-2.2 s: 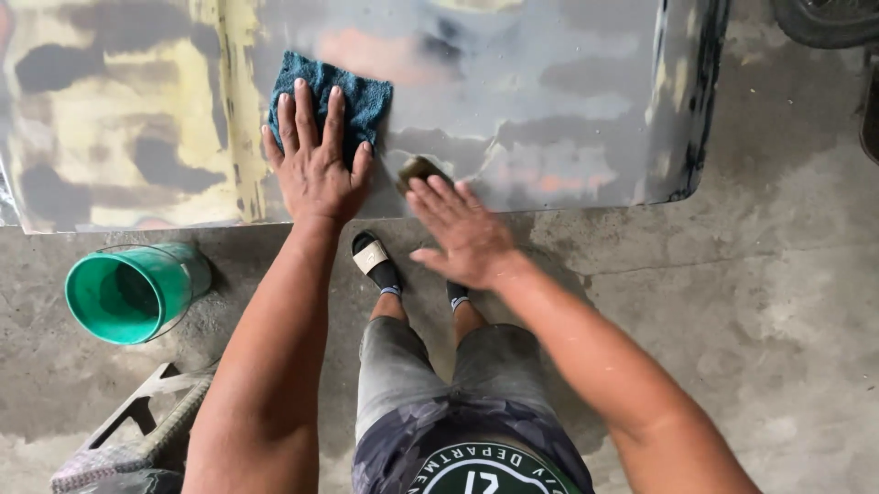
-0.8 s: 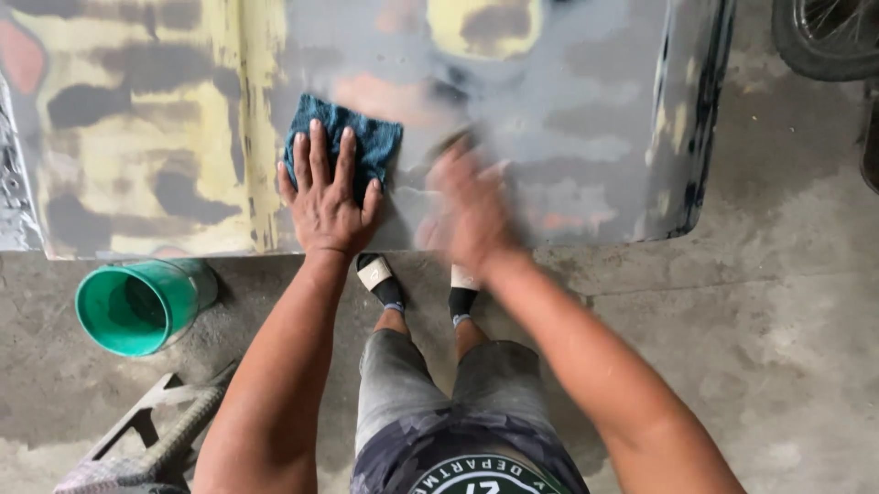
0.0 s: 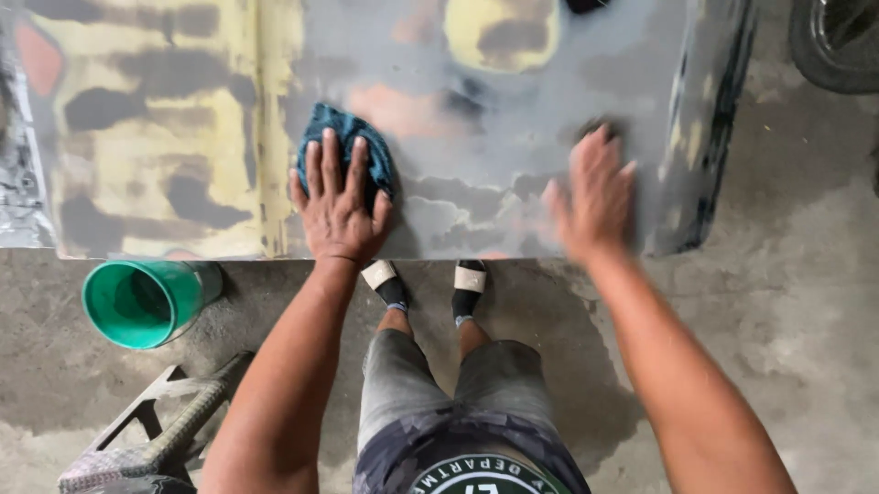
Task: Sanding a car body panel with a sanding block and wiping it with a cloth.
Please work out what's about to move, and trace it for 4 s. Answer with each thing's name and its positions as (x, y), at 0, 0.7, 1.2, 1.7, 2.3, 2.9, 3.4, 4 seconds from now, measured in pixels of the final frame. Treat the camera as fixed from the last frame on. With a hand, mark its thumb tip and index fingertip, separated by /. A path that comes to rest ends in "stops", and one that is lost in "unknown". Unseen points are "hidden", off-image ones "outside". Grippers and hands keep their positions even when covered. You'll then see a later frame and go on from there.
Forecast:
blue cloth: (345, 155) (342, 153) (340, 156) (339, 161) (427, 218) (539, 207) (363, 79) outside
dark sanding block: (599, 145) (508, 117) (564, 151) (629, 185) (643, 187) (637, 179) (633, 114) (633, 102)
left hand: (382, 195)/(358, 139) (382, 196)/(357, 139) (380, 195)/(355, 137) (384, 197)/(358, 143) (431, 254)/(445, 214) (543, 248)/(565, 202) (408, 125)/(384, 66) (344, 11)/outside
right hand: (549, 187)/(587, 139) (448, 181)/(492, 115) (509, 187)/(531, 149) (581, 226)/(612, 180) (586, 226)/(625, 178) (583, 220)/(623, 174) (573, 135)/(625, 100) (570, 122)/(627, 88)

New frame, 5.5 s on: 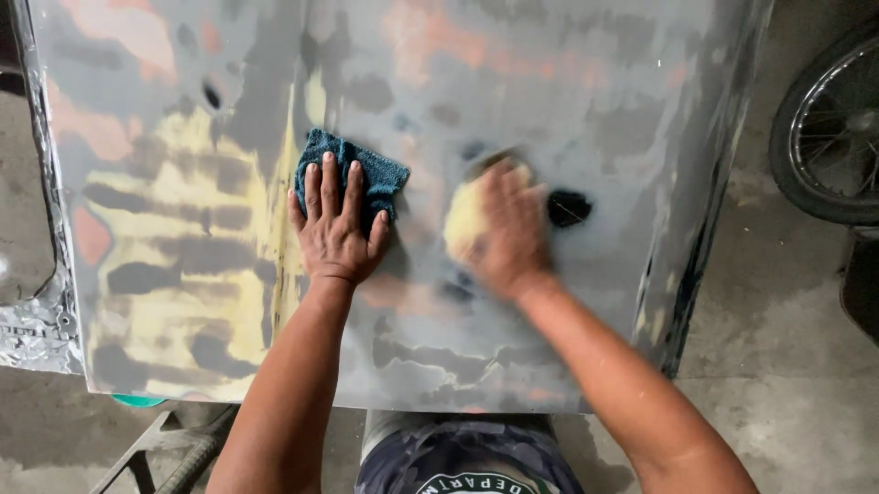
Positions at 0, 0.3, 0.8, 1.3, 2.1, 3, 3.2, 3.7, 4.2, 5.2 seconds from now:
blue cloth: (349, 178) (349, 175) (349, 176) (346, 181) (288, 216) (285, 231) (266, 234) (266, 231) (263, 234) (270, 238)
dark sanding block: (499, 174) (565, 143) (577, 124) (504, 157) (417, 185) (405, 162) (347, 269) (348, 315) (353, 334) (405, 150)
left hand: (382, 213)/(354, 162) (383, 214)/(355, 163) (383, 213)/(355, 162) (374, 222)/(345, 166) (323, 257)/(298, 209) (313, 267)/(289, 221) (305, 268)/(281, 222) (299, 265)/(280, 220) stops
right hand: (458, 243)/(485, 178) (515, 192)/(547, 139) (523, 166)/(565, 118) (469, 212)/(492, 157) (379, 253)/(399, 192) (368, 216)/(391, 159) (361, 321)/(343, 265) (373, 358)/(336, 326) (377, 382)/(343, 343) (373, 224)/(368, 168)

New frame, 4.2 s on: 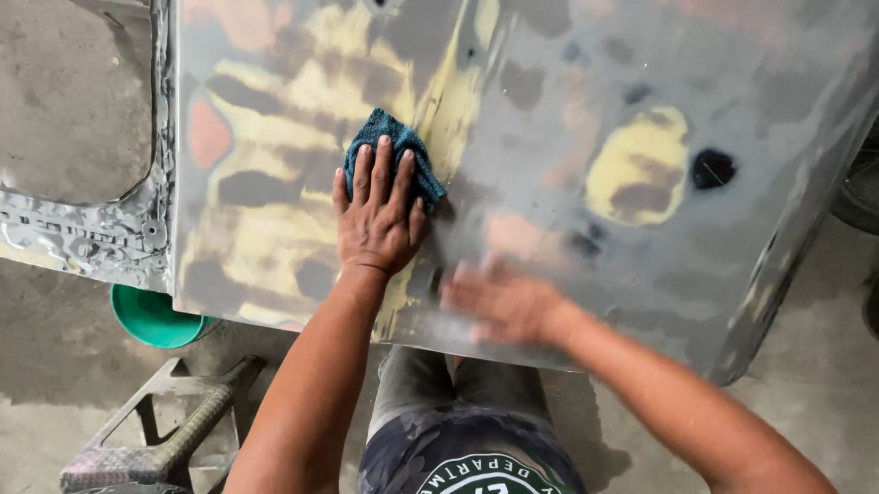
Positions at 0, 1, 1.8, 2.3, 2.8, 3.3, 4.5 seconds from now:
blue cloth: (391, 162) (405, 165) (404, 137) (400, 142) (399, 136) stops
dark sanding block: (455, 287) (568, 89) (534, 86) (610, 37) (506, 61) (446, 84) (505, 153)
left hand: (420, 204)/(410, 151) (428, 201)/(417, 143) (435, 182)/(421, 123) (432, 183)/(418, 124) (431, 180)/(416, 119) stops
right hand: (474, 340)/(446, 294) (508, 169)/(519, 105) (509, 155)/(520, 92) (544, 84)/(596, 26) (483, 136)/(501, 69) (448, 156)/(435, 95) (505, 214)/(494, 169)

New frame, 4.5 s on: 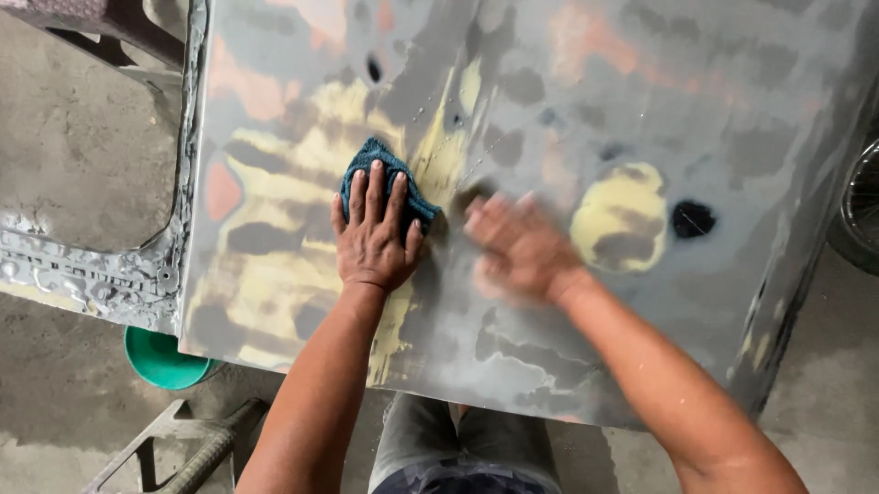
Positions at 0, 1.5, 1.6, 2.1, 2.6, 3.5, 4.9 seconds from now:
dark sanding block: (483, 206) (582, 143) (499, 210) (464, 265) (438, 259) (478, 154) (464, 270)
right hand: (486, 261)/(474, 221) (532, 204)/(557, 152) (479, 278)/(489, 218) (465, 334)/(460, 280) (437, 324)/(431, 267) (454, 211)/(465, 155) (476, 320)/(458, 281)

